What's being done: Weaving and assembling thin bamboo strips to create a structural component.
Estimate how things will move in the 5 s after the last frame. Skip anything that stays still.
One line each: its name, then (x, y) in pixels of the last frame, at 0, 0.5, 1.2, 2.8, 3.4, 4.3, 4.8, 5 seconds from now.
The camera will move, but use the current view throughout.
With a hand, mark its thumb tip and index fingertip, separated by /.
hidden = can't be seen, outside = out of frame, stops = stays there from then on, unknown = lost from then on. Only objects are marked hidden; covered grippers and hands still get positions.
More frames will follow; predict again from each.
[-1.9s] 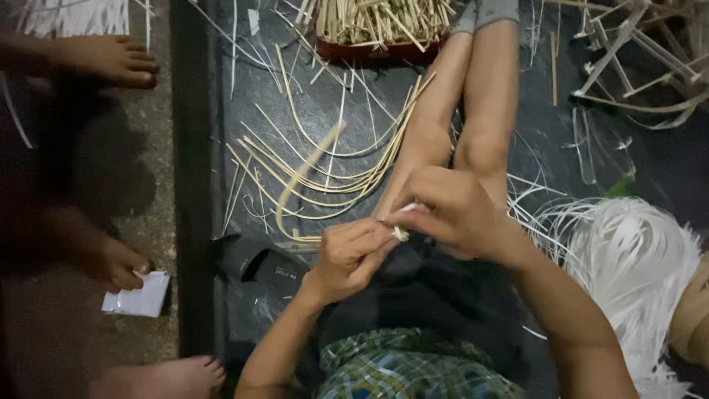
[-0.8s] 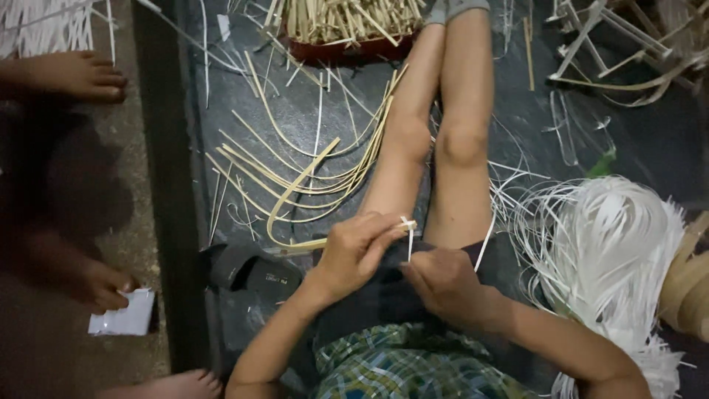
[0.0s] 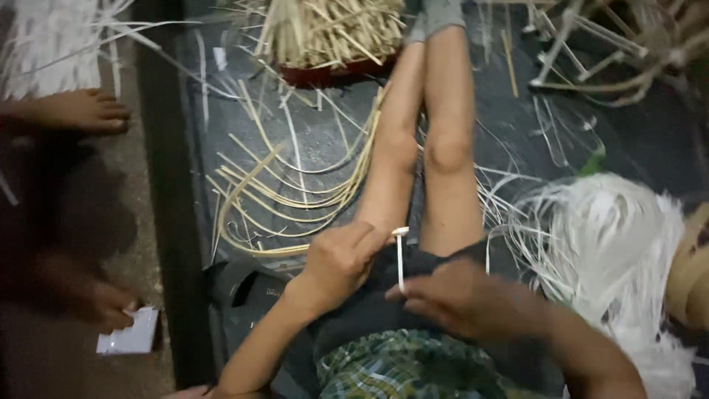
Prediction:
bent bamboo strip frame: (266, 253) (260, 242) (280, 245) (392, 111) (398, 152) (419, 169) (413, 144) (411, 162)
white binding strip: (400, 266) (395, 259) (413, 251) (469, 156) (394, 177) (427, 200) (421, 175) (478, 123)
left hand: (376, 248)/(386, 233) (372, 238)/(383, 220) (402, 286)/(404, 265) (338, 109)/(342, 101) (372, 173)/(377, 157) (405, 194)/(410, 179) (406, 199)/(409, 179) (398, 190)/(403, 176)
right hand: (413, 301)/(398, 294) (402, 296)/(391, 293) (345, 268)/(319, 244) unknown

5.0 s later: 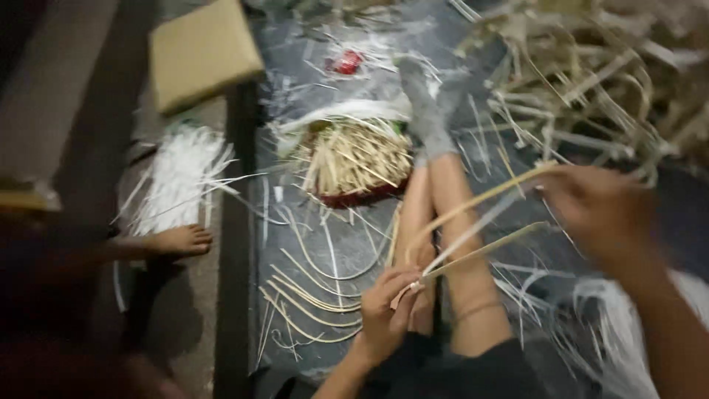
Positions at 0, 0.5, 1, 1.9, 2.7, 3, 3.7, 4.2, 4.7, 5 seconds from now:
bent bamboo strip frame: (421, 264) (421, 244) (422, 251) (413, 254) (408, 252) (406, 253) (409, 256) (400, 253) (402, 251) (390, 253)
white binding strip: (476, 228) (424, 260) (421, 278) (415, 274) (417, 274) (418, 262) (412, 275) (416, 267) (423, 254) (449, 248)
left hand: (414, 289)/(416, 276) (416, 271)/(421, 261) (416, 276)/(422, 263) (405, 276)/(408, 266) (419, 285)/(408, 266) (419, 283)/(417, 267) (402, 274)/(405, 262) (414, 282)/(408, 261) (413, 281)/(413, 265) (391, 268)/(389, 259)
right hand: (542, 196)/(541, 186) (437, 265)/(427, 244) (437, 288)/(435, 274) (460, 270)/(457, 255) (414, 262)/(415, 248) (417, 249)/(422, 247) (424, 294)/(417, 280) (414, 252)/(419, 248) (439, 235)/(445, 230) (546, 201)/(549, 196)

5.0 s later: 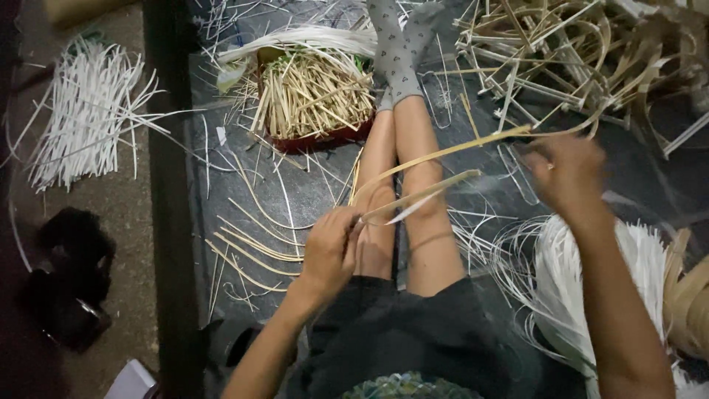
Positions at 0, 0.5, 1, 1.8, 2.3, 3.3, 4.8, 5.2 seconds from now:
bent bamboo strip frame: (360, 208) (365, 200) (381, 229) (343, 208) (343, 211) (364, 195) (371, 187) (357, 200)
white binding strip: (415, 206) (393, 218) (416, 212) (395, 277) (404, 276) (398, 250) (410, 208) (426, 238)
left hand: (360, 223)/(359, 214) (367, 213)/(367, 206) (383, 263)/(389, 253) (361, 240)/(365, 225) (367, 240)/(367, 230) (370, 227)/(374, 208) (395, 210)/(396, 193) (384, 238)/(397, 215)
right hand: (513, 160)/(515, 155) (413, 237)/(404, 233) (443, 168)/(439, 166) (430, 309)/(420, 311) (434, 317)/(426, 321) (417, 290)/(432, 315) (438, 230)/(435, 201) (447, 242)/(453, 231)

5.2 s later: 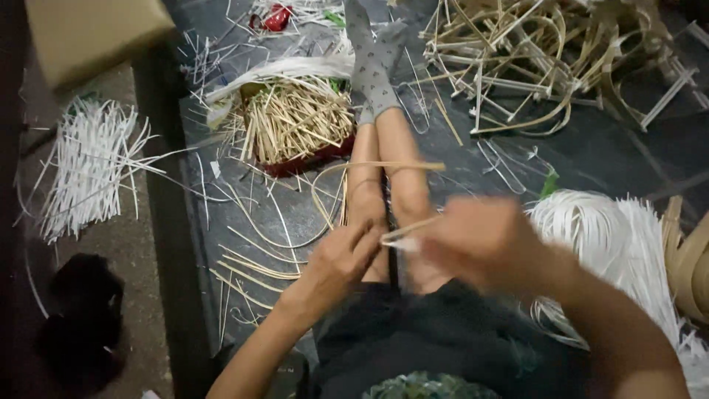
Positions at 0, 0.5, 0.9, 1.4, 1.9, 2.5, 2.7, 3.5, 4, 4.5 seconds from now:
bent bamboo strip frame: (338, 216) (320, 215) (318, 217) (316, 219) (316, 220) (324, 207) (326, 212) (331, 219) (322, 211) (340, 225)
white binding strip: (401, 244) (384, 266) (381, 266) (379, 275) (387, 278) (374, 257) (382, 277) (403, 331) (374, 223) (375, 243)
left hand: (368, 249)/(376, 226) (348, 246)/(358, 219) (347, 243)/(351, 224) (349, 246)/(353, 224) (359, 248)/(363, 221) (341, 228)/(340, 212) (341, 238)/(345, 221) (369, 254)/(366, 237) (315, 220)/(315, 211) (361, 239)/(361, 228)
right hand: (421, 245)/(425, 234) (416, 286)/(416, 283) (417, 287)/(406, 284) (407, 294)/(399, 294) (412, 310)/(409, 313) (403, 298)/(407, 308) (400, 300)/(403, 306) (401, 208)/(402, 201) (543, 247)/(540, 254) (400, 255)/(392, 226)

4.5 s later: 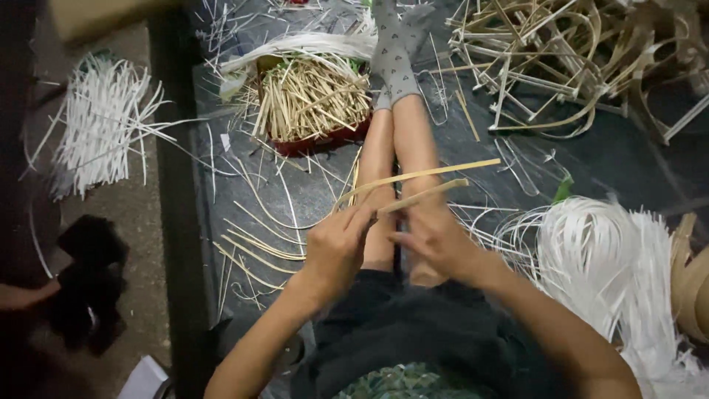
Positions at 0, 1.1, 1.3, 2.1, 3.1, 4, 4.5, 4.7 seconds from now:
bent bamboo strip frame: (349, 205) (330, 212) (334, 211) (324, 214) (323, 216) (322, 218) (327, 201) (328, 200)
white binding strip: (382, 227) (372, 241) (375, 217) (372, 264) (381, 251) (382, 273) (397, 221) (394, 209)
left hand: (370, 222)/(371, 211) (352, 237)/(354, 217) (359, 243)/(361, 229) (350, 237)/(357, 213) (357, 245)/(363, 222) (362, 242)/(368, 222) (333, 215)/(335, 204) (325, 204)/(324, 195)
right hand: (406, 241)/(400, 212) (399, 274)/(390, 269) (392, 201)/(392, 195) (395, 289)/(385, 295) (396, 267)/(393, 262) (404, 291)/(398, 294) (487, 246)/(478, 251) (610, 245)/(608, 249)

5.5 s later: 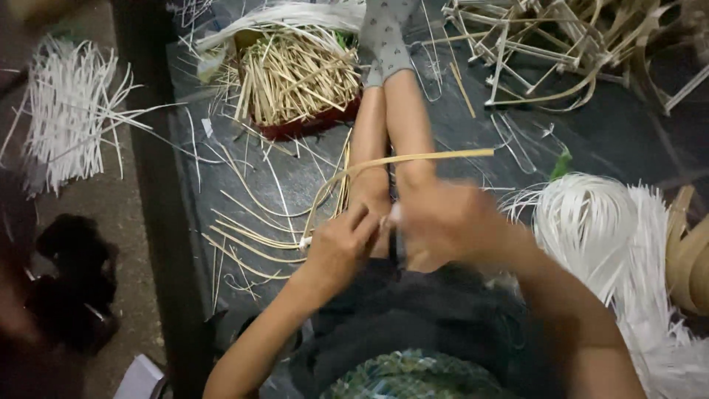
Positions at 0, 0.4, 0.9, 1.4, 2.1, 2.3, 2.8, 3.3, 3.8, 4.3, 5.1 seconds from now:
bent bamboo strip frame: (327, 199) (321, 206) (318, 202) (316, 198) (315, 205) (309, 202) (311, 202) (307, 211) (323, 205) (311, 207) (308, 203)
white binding strip: (394, 217) (387, 250) (389, 239) (394, 218) (382, 222) (387, 232) (393, 214) (392, 208) (389, 229) (386, 240) (388, 219)
left hand: (370, 232)/(374, 219) (362, 231)/(371, 213) (366, 237)/(372, 220) (366, 240)/(372, 221) (363, 233)/(365, 221) (362, 238)/(370, 217) (367, 243)/(374, 221) (302, 199)/(303, 192) (375, 228)/(374, 216) (368, 240)/(368, 228) (374, 249)/(373, 238)
right hand: (406, 230)/(396, 211) (411, 262)/(399, 262) (407, 250)/(396, 252) (408, 220)/(403, 227) (396, 237)/(393, 240) (401, 245)/(394, 246) (404, 214)/(398, 231) (562, 235)/(564, 239) (400, 247)/(391, 231) (403, 246)/(396, 247) (399, 207)/(393, 219)

